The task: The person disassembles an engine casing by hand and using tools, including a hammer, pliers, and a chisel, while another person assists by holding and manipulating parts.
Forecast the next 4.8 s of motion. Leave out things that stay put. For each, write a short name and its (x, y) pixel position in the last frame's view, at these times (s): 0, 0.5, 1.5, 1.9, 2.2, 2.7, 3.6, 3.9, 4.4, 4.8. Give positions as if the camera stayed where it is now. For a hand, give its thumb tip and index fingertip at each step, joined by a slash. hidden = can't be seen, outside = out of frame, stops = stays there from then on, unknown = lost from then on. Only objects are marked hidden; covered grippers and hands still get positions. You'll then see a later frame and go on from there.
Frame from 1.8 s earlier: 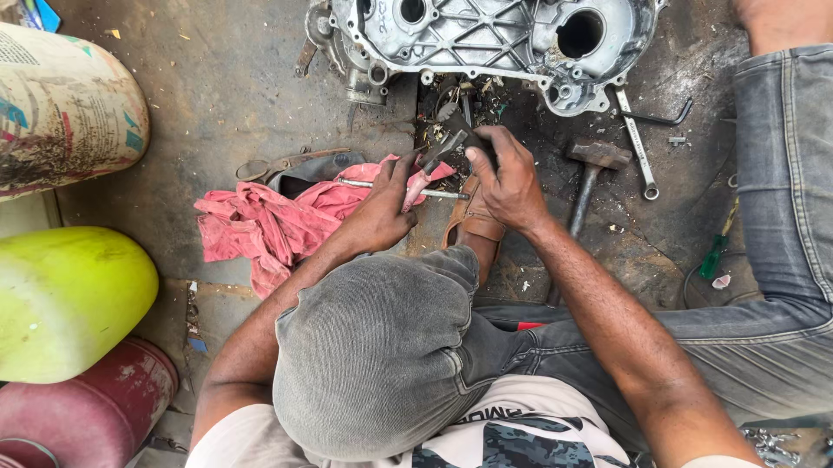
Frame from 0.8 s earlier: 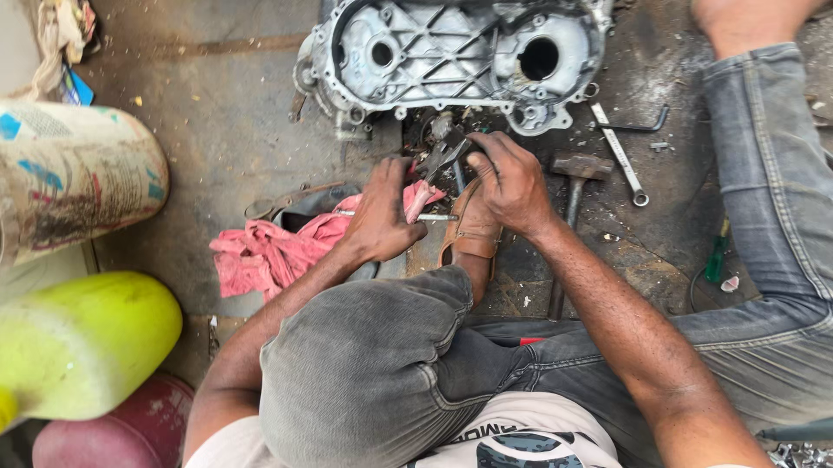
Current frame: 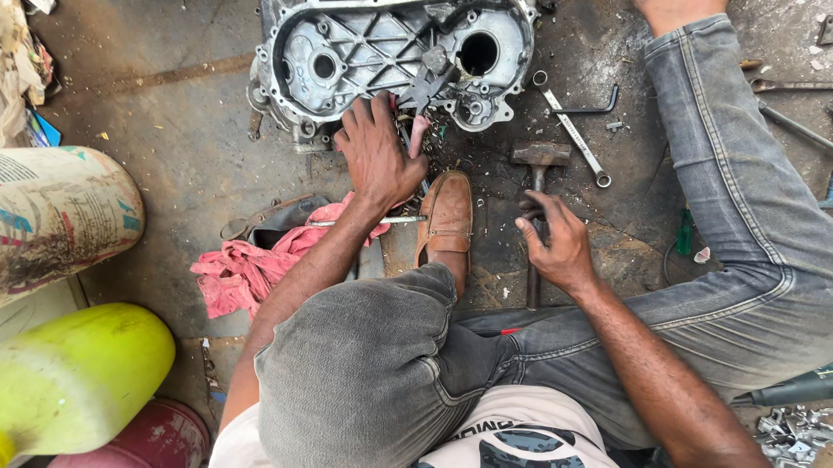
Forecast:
left hand: (420, 136)/(386, 99) (416, 156)/(384, 96) (408, 151)/(382, 95) (412, 143)/(383, 96) (413, 154)/(385, 97) (414, 154)/(385, 96) (419, 147)/(388, 96) stops
right hand: (520, 221)/(528, 194) (517, 219)/(523, 193) (535, 220)/(560, 206) (531, 220)/(558, 203) (530, 221)/(558, 207) stops

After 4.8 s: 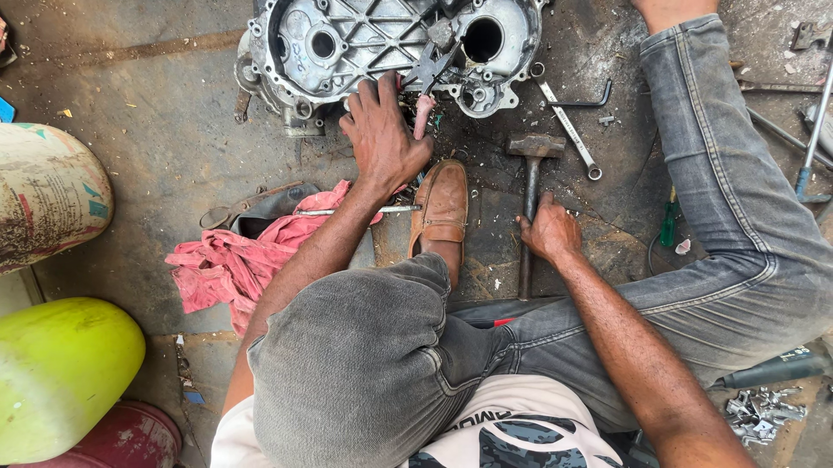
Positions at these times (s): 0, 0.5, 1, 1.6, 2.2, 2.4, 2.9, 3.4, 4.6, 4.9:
pink-handled pliers: (426, 73) (429, 73) (435, 74) (448, 67) (446, 74) (412, 51) (404, 72) (406, 79) (441, 54) (452, 52)
dark steel chisel: (442, 34) (447, 35) (454, 34) (480, 33) (468, 46) (438, 4) (419, 25) (424, 47) (464, 5) (479, 6)
steel-handled hammer: (531, 192) (531, 192) (540, 193) (676, 180) (582, 147) (578, 201) (522, 227) stops
left hand: (420, 133)/(391, 77) (420, 135)/(391, 76) (424, 134)/(397, 82) (444, 109)/(408, 73) (445, 105)/(409, 72) (408, 89)/(375, 71) (409, 112)/(372, 90) (405, 135)/(374, 94) (431, 121)/(403, 73) (439, 115)/(411, 67)
right hand: (521, 219)/(548, 203) (523, 217)/(545, 205) (524, 196)/(530, 196) (677, 168)/(674, 146) (597, 163)/(610, 176) (584, 208)/(586, 226) (508, 237)/(520, 239) (516, 62)/(536, 57) (541, 18)/(554, 23) (538, 16)/(550, 23)

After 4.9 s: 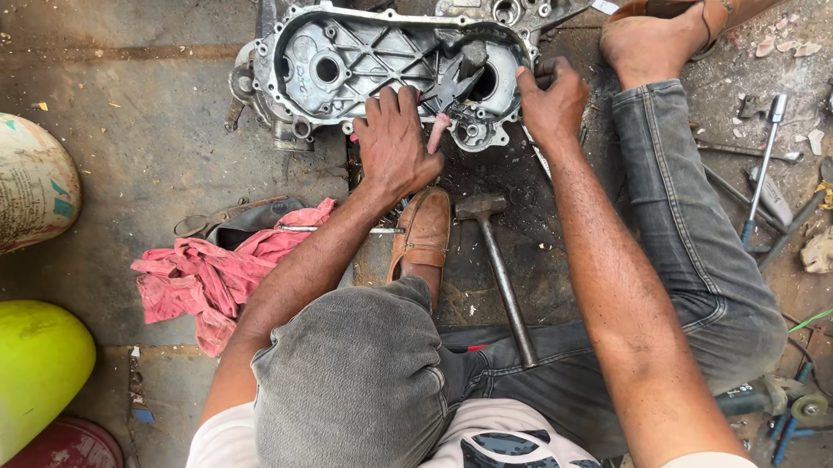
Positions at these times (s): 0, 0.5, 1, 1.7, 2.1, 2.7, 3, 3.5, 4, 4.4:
pink-handled pliers: (445, 92) (445, 94) (444, 96) (445, 96) (448, 100) (452, 102) (438, 134) (390, 147) (391, 159) (402, 150)
dark steel chisel: (472, 56) (471, 56) (473, 60) (472, 63) (475, 66) (481, 74) (459, 118) (402, 110) (398, 127) (415, 119)
steel-handled hammer: (495, 254) (495, 254) (495, 254) (497, 256) (544, 250) (570, 144) (614, 185) (523, 260) (507, 264) (506, 262)
aluminium engine casing: (394, 70) (398, 71) (399, 74) (368, 105) stops
left hand: (428, 147)/(406, 102) (429, 148)/(408, 105) (424, 156)/(407, 105) (430, 149)/(408, 110) (429, 153)/(409, 113) (439, 150)/(414, 107) (437, 153)/(407, 110) (395, 187)/(360, 155) (407, 205)/(364, 169) (413, 191)/(374, 158)
right hand: (522, 69)/(533, 76) (522, 69)/(532, 76) (520, 75)/(534, 80) (480, 251)/(485, 259) (522, 247)/(536, 251) (549, 138)/(581, 115) (597, 202)/(622, 206) (505, 260)/(518, 267) (503, 214)/(522, 211) (476, 163)/(481, 172)

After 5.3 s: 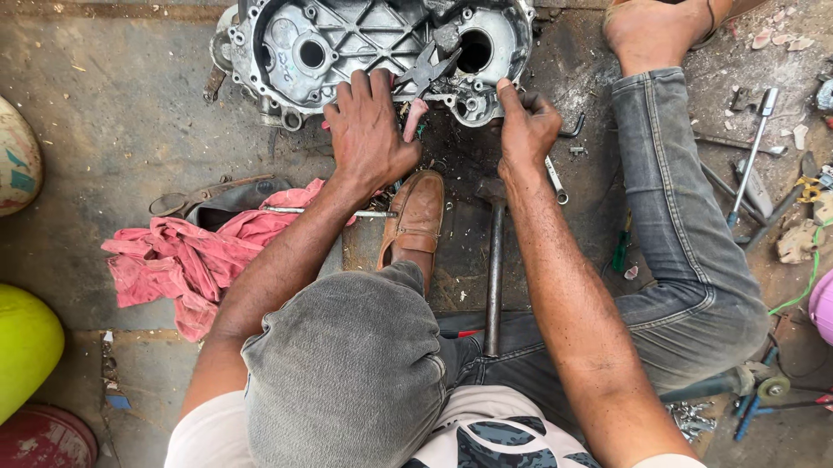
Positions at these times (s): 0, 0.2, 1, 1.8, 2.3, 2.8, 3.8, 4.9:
pink-handled pliers: (420, 78) (424, 77) (427, 74) (391, 158) (365, 190) (342, 212) (328, 206) (328, 206)
dark steel chisel: (446, 39) (449, 38) (450, 34) (418, 132) (385, 170) (363, 184) (361, 169) (361, 169)
aluminium engine casing: (384, 49) (384, 50) (386, 51) (384, 52) (384, 52) (384, 52) (387, 26) (428, 40)
left hand: (410, 129)/(382, 87) (413, 129)/(386, 85) (415, 132)/(388, 86) (393, 195)/(363, 145) (374, 238)/(349, 200) (350, 238)/(337, 228) (354, 62)/(362, 29) (367, 96)/(353, 74)
right hand: (505, 84)/(509, 106) (502, 86)/(507, 108) (501, 87)/(504, 105) (544, 141)/(543, 147) (508, 222)/(518, 223) (500, 220)/(510, 220) (486, 217)/(497, 210) (480, 213)/(491, 208)

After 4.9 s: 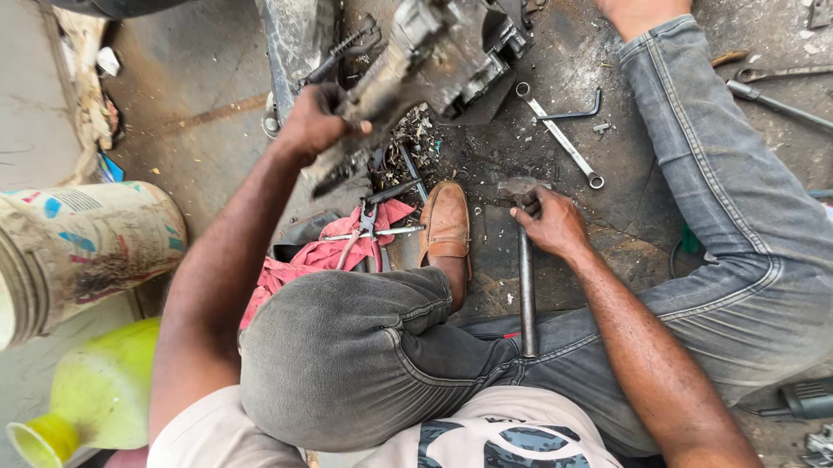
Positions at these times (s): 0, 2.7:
aluminium engine casing: (414, 68) (395, 62)
left hand: (369, 130)/(356, 115) (301, 134)/(287, 125)
right hand: (513, 213)/(528, 205) outside

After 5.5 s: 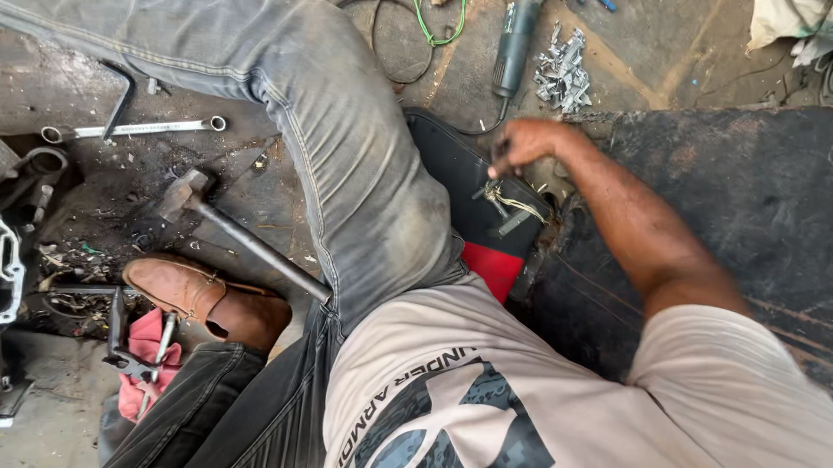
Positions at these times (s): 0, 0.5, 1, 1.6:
aluminium engine casing: (10, 254) (10, 254) outside (16, 231)
bunch of keys with grey-green fob: (508, 208) (522, 165) (338, 190) outside
right hand: (488, 175)/(497, 164) (502, 145)/(510, 132) unknown

